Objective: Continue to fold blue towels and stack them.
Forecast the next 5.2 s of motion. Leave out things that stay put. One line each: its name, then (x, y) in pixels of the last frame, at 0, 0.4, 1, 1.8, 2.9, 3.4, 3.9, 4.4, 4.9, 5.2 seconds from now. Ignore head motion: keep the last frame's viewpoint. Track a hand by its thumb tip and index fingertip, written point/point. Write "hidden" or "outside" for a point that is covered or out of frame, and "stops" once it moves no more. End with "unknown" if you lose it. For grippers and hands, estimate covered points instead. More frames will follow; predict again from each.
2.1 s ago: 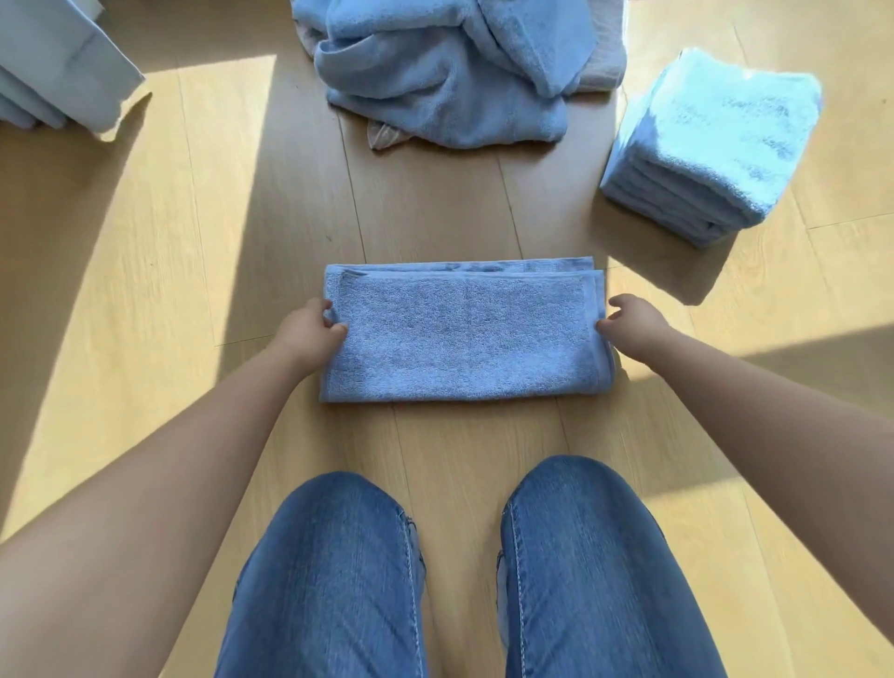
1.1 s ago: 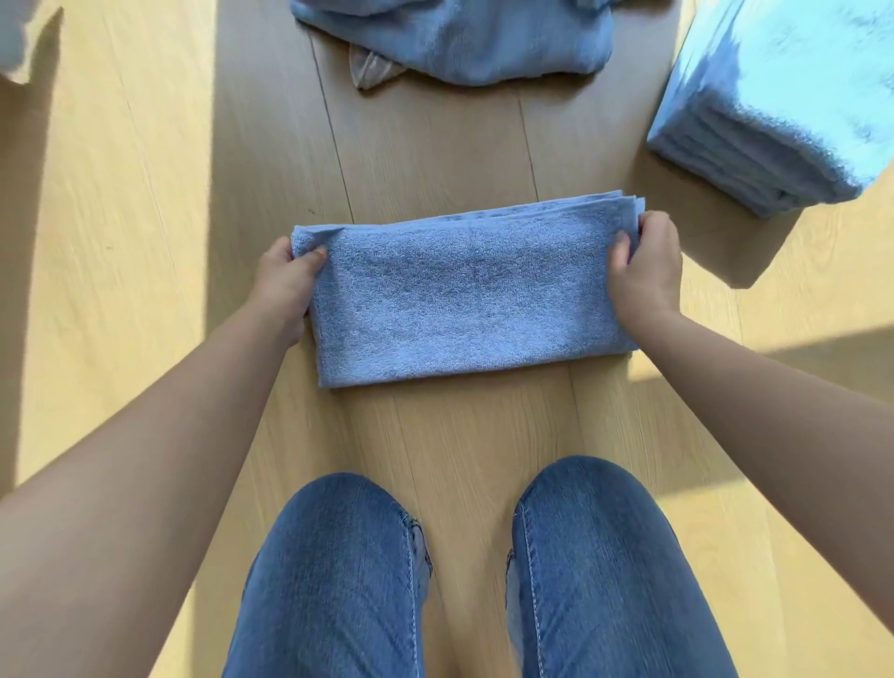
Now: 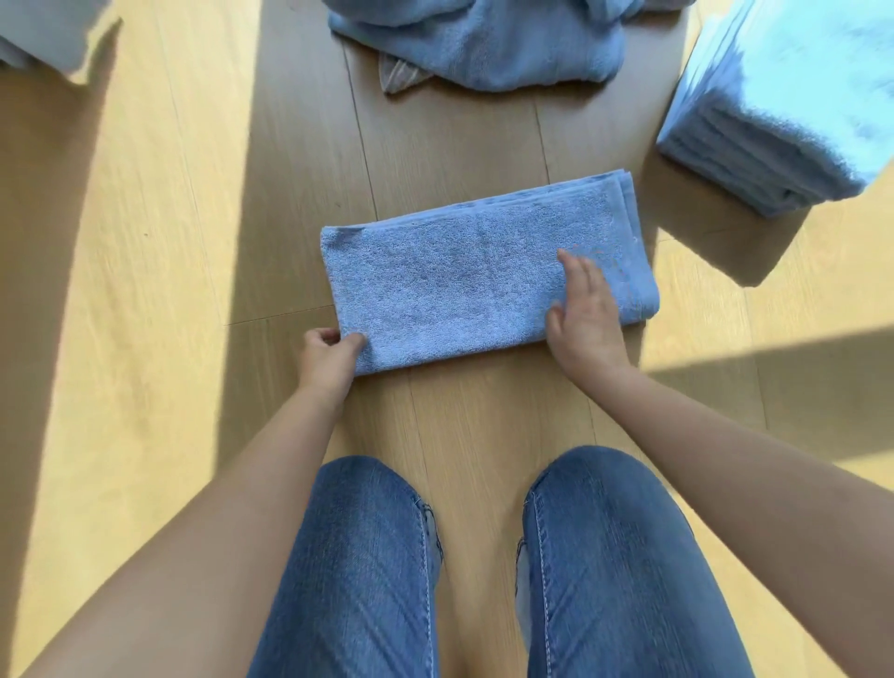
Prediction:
plain blue towel: (486, 277) (488, 282) (570, 247) (563, 263) (529, 296) (526, 313) (526, 350) (665, 211) outside (887, 21)
left hand: (363, 333)/(342, 327) (357, 337)/(353, 322) (635, 227)/(625, 191) (516, 340)/(503, 288) (508, 321)/(471, 274) (491, 356)/(459, 339) (480, 365)/(478, 366) (636, 224)/(620, 201) outside (861, 7)/outside
right hand: (559, 302)/(566, 251) (497, 365)/(496, 299) (601, 377)/(586, 326) (644, 301)/(640, 292) (575, 311)/(609, 266) (580, 367)/(606, 304) (580, 381)/(592, 363) (747, 256)/(770, 195) outside outside

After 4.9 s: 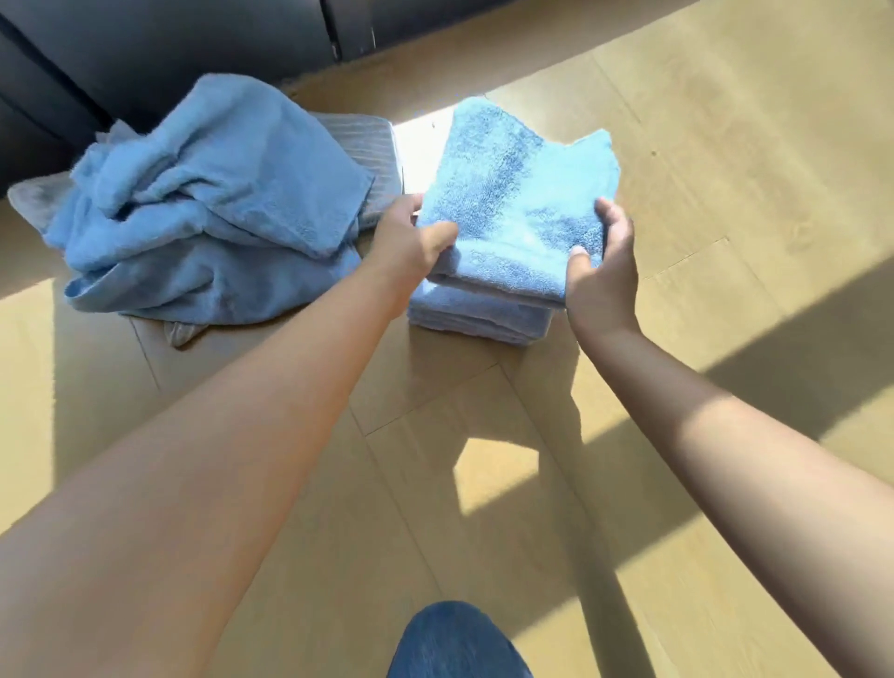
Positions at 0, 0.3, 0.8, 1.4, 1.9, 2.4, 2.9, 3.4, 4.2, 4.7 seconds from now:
plain blue towel: (517, 203) (496, 226) (518, 227) stops
blue towel with ribbed bands: (258, 161) (258, 161) (258, 161) (240, 149) (223, 138) (237, 204) (290, 465) (322, 487) (331, 468) (335, 534)
left hand: (455, 232)/(452, 215) (450, 243)/(439, 220) (248, 318)/(233, 305) (129, 539)/(124, 524) (176, 482)/(164, 454) (130, 416)/(120, 391) (193, 598)/(189, 563) (178, 614)/(171, 574) (218, 516)/(219, 535) (16, 548)/(35, 540)
right hand: (581, 252)/(599, 200) (551, 271)/(563, 228) (389, 303)/(371, 283) (284, 221)/(289, 222) (254, 167)/(249, 169) (268, 308)/(270, 328) (300, 610)/(306, 639) (414, 583)/(415, 612) (442, 495)/(429, 502) (467, 481)/(472, 456)

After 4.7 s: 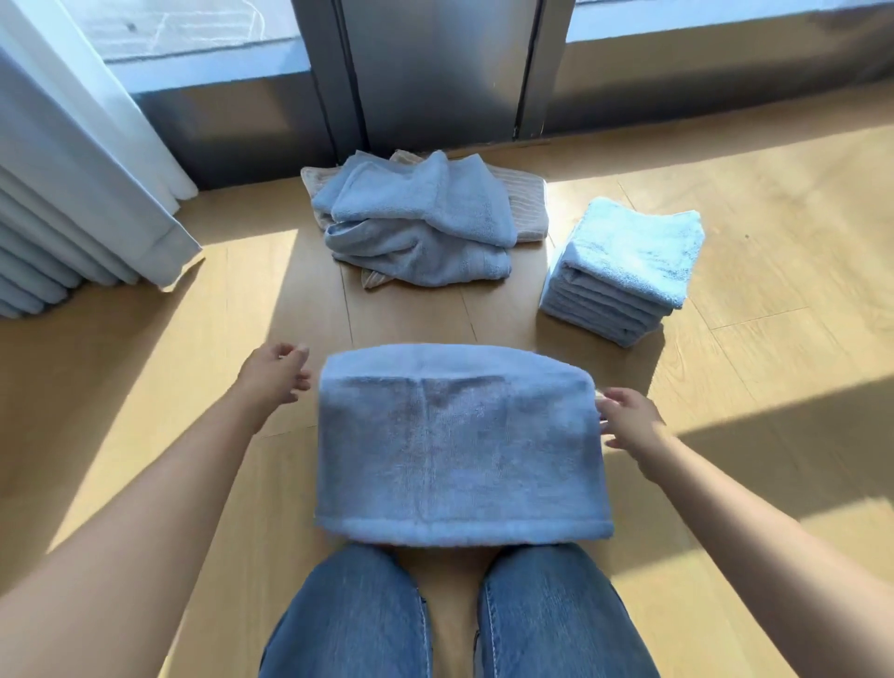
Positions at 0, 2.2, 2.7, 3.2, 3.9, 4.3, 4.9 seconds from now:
blue towel with ribbed bands: (461, 445) (469, 216) (494, 239) (464, 211) (441, 247) (429, 242) (426, 211)
left hand: (304, 345)/(305, 350) (235, 104)/(251, 84) (274, 129)/(285, 120) (234, 133)/(253, 117) (206, 153)/(233, 150) (193, 154)/(206, 165) (195, 127)/(217, 124)
right hand: (596, 398)/(595, 393) (682, 98)/(695, 101) (696, 104)/(716, 90) (668, 130)/(654, 110) (614, 156)/(609, 146) (601, 161)/(631, 155) (611, 117)/(627, 115)

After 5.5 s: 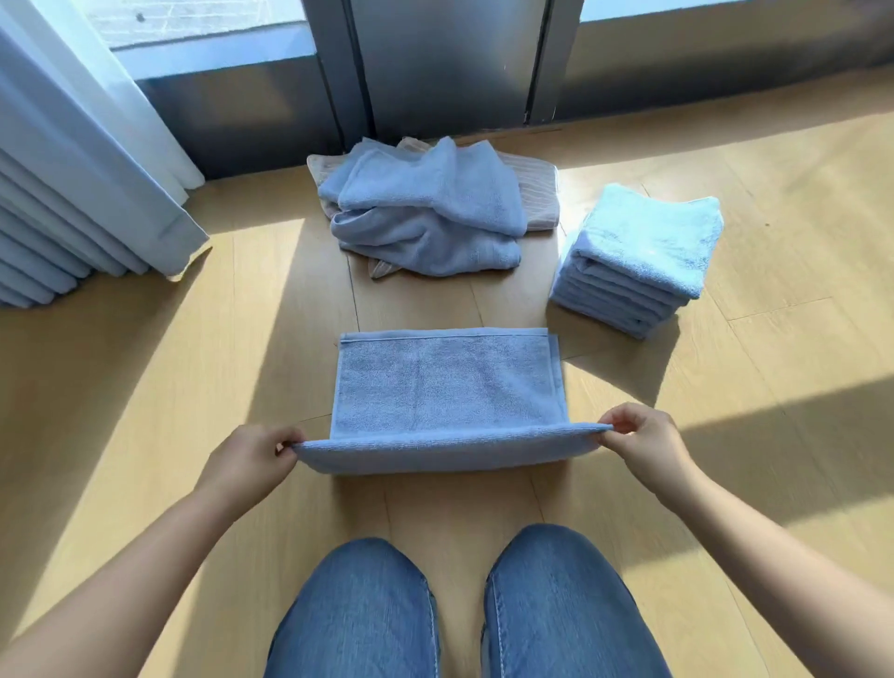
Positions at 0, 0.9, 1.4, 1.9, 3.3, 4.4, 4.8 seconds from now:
blue towel with ribbed bands: (450, 405) (452, 387) (450, 383) (447, 369) (464, 383) (502, 393) (502, 407)
left hand: (280, 446)/(305, 450) (344, 399)/(337, 401) (353, 363)/(351, 355) (336, 356)/(340, 351) (389, 356)/(391, 351) (455, 448)/(445, 413) (441, 462)/(437, 420)
right hand: (600, 436)/(599, 435) (565, 387)/(567, 385) (540, 357)/(537, 358) (547, 330)/(543, 329) (483, 507)/(474, 452) (550, 419)/(554, 394) (550, 438)/(549, 427)

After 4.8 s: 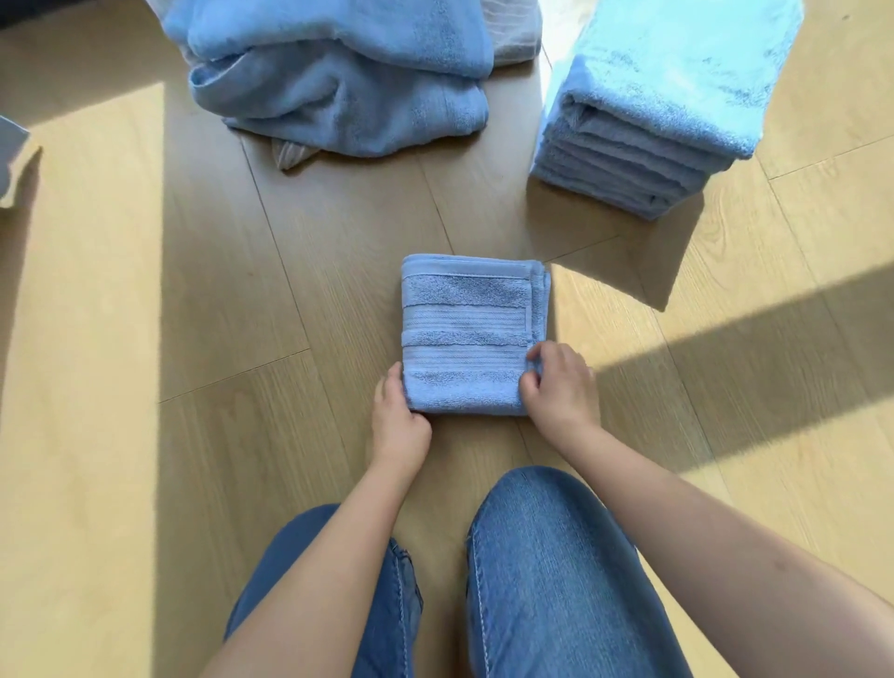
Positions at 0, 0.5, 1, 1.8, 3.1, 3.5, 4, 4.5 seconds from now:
blue towel with ribbed bands: (472, 335) (478, 339) (483, 345) (477, 339) outside (649, 71) (690, 44) (690, 44)
left hand: (403, 412)/(394, 359) (470, 446)/(472, 380) (472, 455)/(478, 395) (449, 378)/(429, 325) outside (611, 78)/(604, 32) (516, 66)/(499, 24) (249, 155)/(233, 134)
right hand: (534, 369)/(533, 352) (417, 327)/(402, 284) (492, 300)/(502, 253) (522, 385)/(531, 337) (824, 17)/outside (732, 111)/(730, 78) (769, 99)/(781, 31) (478, 207)/(468, 181)

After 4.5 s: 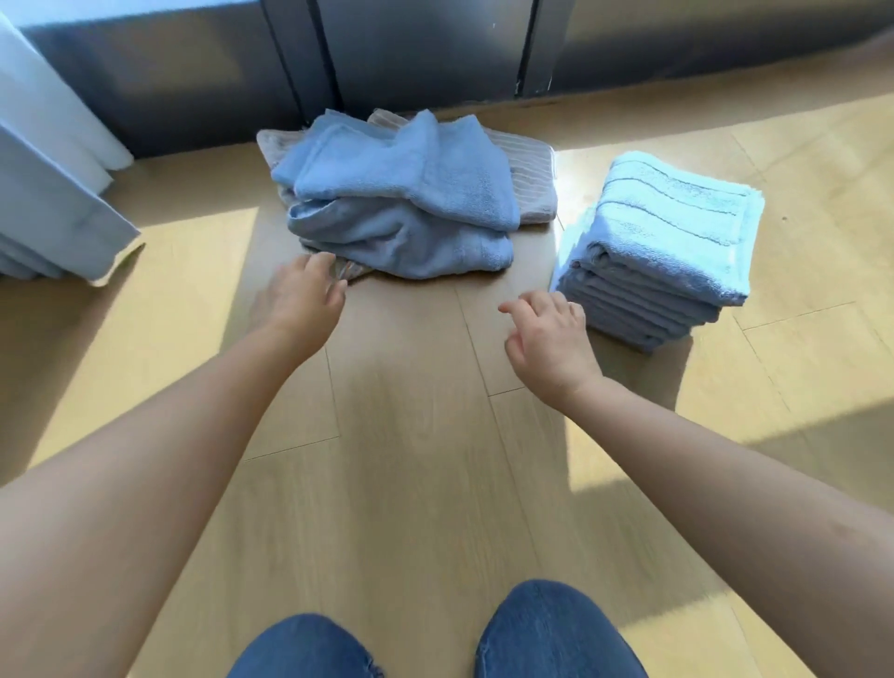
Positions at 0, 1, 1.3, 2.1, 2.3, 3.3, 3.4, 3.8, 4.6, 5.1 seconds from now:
blue towel with flat border: (408, 168) (376, 156) (386, 162) (356, 472) (349, 474) (349, 498) (371, 487) (524, 287) (450, 329) (435, 236)
left hand: (340, 276)/(327, 259) (299, 243)/(292, 234) (299, 260)/(291, 250) (297, 450)/(306, 433) (279, 475)/(287, 457) (184, 410)/(197, 404) (181, 383)/(192, 382) (126, 107)/(136, 148) (70, 116)/(87, 132) outside/(12, 83)
right hand: (516, 333)/(506, 311) (401, 196)/(409, 184) (403, 218)/(413, 213) (407, 489)/(413, 499) (427, 397)/(428, 359) (587, 379)/(593, 402) (626, 352)/(633, 373) (840, 124)/(769, 131) (719, 169)/(709, 137) (758, 84)/(784, 26)

